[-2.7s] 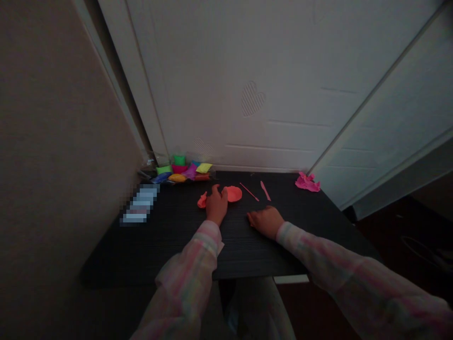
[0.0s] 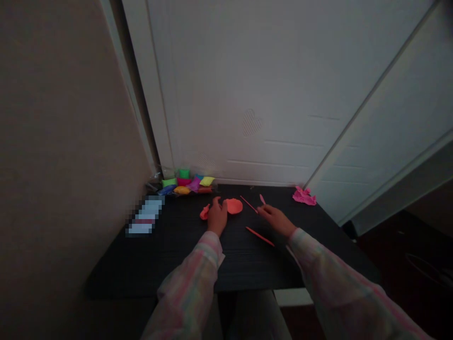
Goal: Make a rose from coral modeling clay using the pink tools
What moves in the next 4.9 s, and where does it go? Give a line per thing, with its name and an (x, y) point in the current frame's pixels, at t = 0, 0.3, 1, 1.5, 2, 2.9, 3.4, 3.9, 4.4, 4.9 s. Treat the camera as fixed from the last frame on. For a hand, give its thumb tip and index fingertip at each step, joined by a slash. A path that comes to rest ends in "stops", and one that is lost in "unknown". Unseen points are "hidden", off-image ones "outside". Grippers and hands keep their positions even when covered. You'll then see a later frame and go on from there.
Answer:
thin coral clay rope: (260, 236) (260, 238) (259, 240) (258, 241) (260, 238) (264, 234) (271, 240) (263, 240) (267, 237) (263, 236)
right hand: (258, 210)/(258, 216) (262, 241)/(264, 243) (245, 232)/(248, 236) (245, 226)/(250, 231) (241, 228)/(245, 232) (262, 237)/(265, 237) (275, 232)/(277, 239) (263, 232)/(268, 238) (261, 229)/(266, 234) (258, 230)/(263, 234)

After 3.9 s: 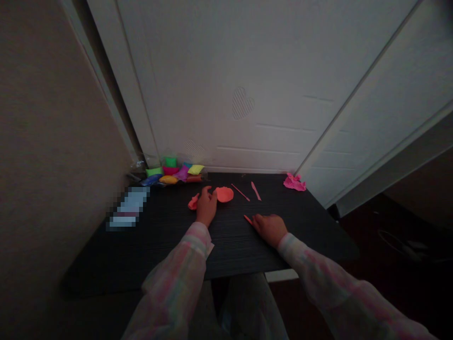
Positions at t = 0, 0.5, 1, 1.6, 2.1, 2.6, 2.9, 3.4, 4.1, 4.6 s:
thin coral clay rope: (253, 226) (257, 223) (253, 222) (252, 223) (253, 223) (253, 223) (253, 224) (252, 223) (242, 226) (239, 226)
right hand: (253, 219)/(258, 224) (251, 216)/(256, 220) (248, 216)/(253, 220) (246, 218)/(251, 222) (245, 218)/(252, 222) (245, 217)/(251, 222) (245, 219)/(250, 222) (243, 217)/(250, 222) (241, 218)/(247, 222) (238, 220)/(244, 224)

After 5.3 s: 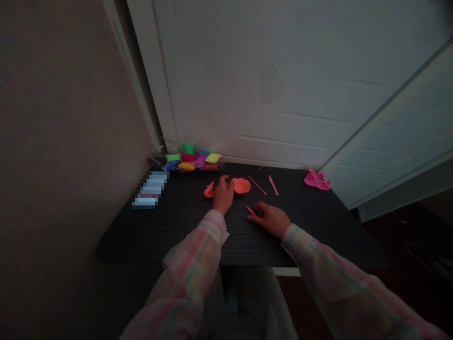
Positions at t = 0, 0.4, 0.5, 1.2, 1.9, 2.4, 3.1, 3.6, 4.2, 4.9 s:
thin coral clay rope: (257, 216) (266, 205) (269, 203) (268, 221) (262, 226) (266, 223) (259, 226) (255, 228) (257, 226) (263, 221)
left hand: (232, 181)/(228, 177) (231, 181)/(228, 177) (231, 181)/(228, 177) (231, 181)/(228, 177) (232, 181)/(229, 177) (232, 181)/(228, 177) (232, 181)/(228, 177) (228, 181)/(227, 177) (220, 181)/(222, 178) (223, 183)/(224, 178)
right hand: (248, 217)/(254, 213) (272, 200)/(271, 198) (279, 207)/(280, 204) (265, 206)/(271, 213) (259, 214)/(264, 220) stops

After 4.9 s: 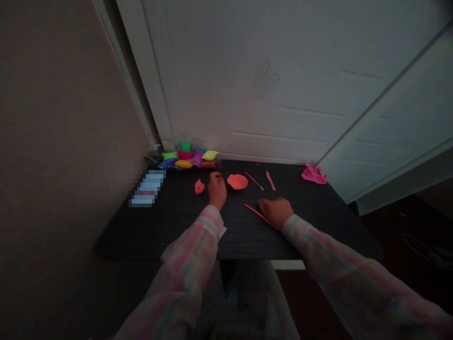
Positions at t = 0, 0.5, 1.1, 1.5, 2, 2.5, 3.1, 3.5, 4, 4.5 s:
thin coral clay rope: (260, 216) (251, 220) (257, 218) (261, 215) (256, 219) (260, 218) (262, 215) (257, 218) (258, 218) (263, 214)

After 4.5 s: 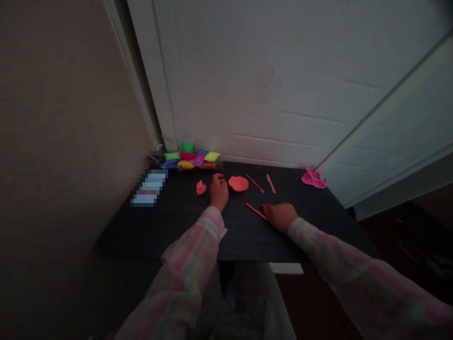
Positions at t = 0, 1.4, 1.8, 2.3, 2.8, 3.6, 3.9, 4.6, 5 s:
thin coral clay rope: (263, 216) (268, 215) (266, 216) (261, 216) (267, 215) (262, 223) (267, 228) (259, 227) hidden
left hand: (223, 181)/(224, 177) (222, 182)/(223, 177) (222, 181)/(224, 177) (223, 181)/(224, 177) (223, 181)/(224, 177) (223, 181)/(224, 176) (223, 181)/(223, 176) (244, 198)/(245, 187) (264, 208)/(259, 197)
right hand: (260, 212)/(266, 218) (268, 214)/(274, 219) (266, 214)/(272, 220) (265, 216)/(270, 222) (266, 217)/(270, 215) (259, 202)/(260, 196) (244, 215)/(252, 199) (267, 201)/(273, 189) (269, 208)/(274, 198)

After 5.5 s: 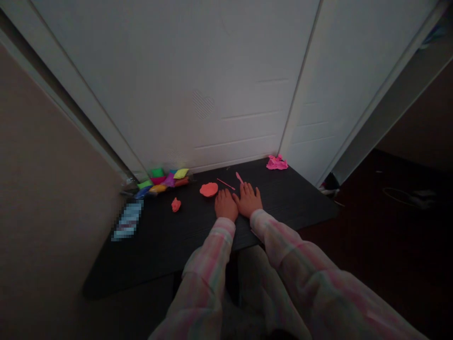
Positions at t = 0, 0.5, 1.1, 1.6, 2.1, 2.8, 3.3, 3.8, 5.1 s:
left hand: (232, 197)/(227, 190) (237, 211)/(230, 202) (232, 200)/(225, 193) (234, 205)/(226, 198) (235, 205)/(226, 198) (236, 208)/(226, 201) (235, 204)/(226, 197) (233, 198)/(223, 192) (234, 201)/(223, 195)
right hand: (234, 195)/(241, 185) (241, 209)/(247, 197) unknown

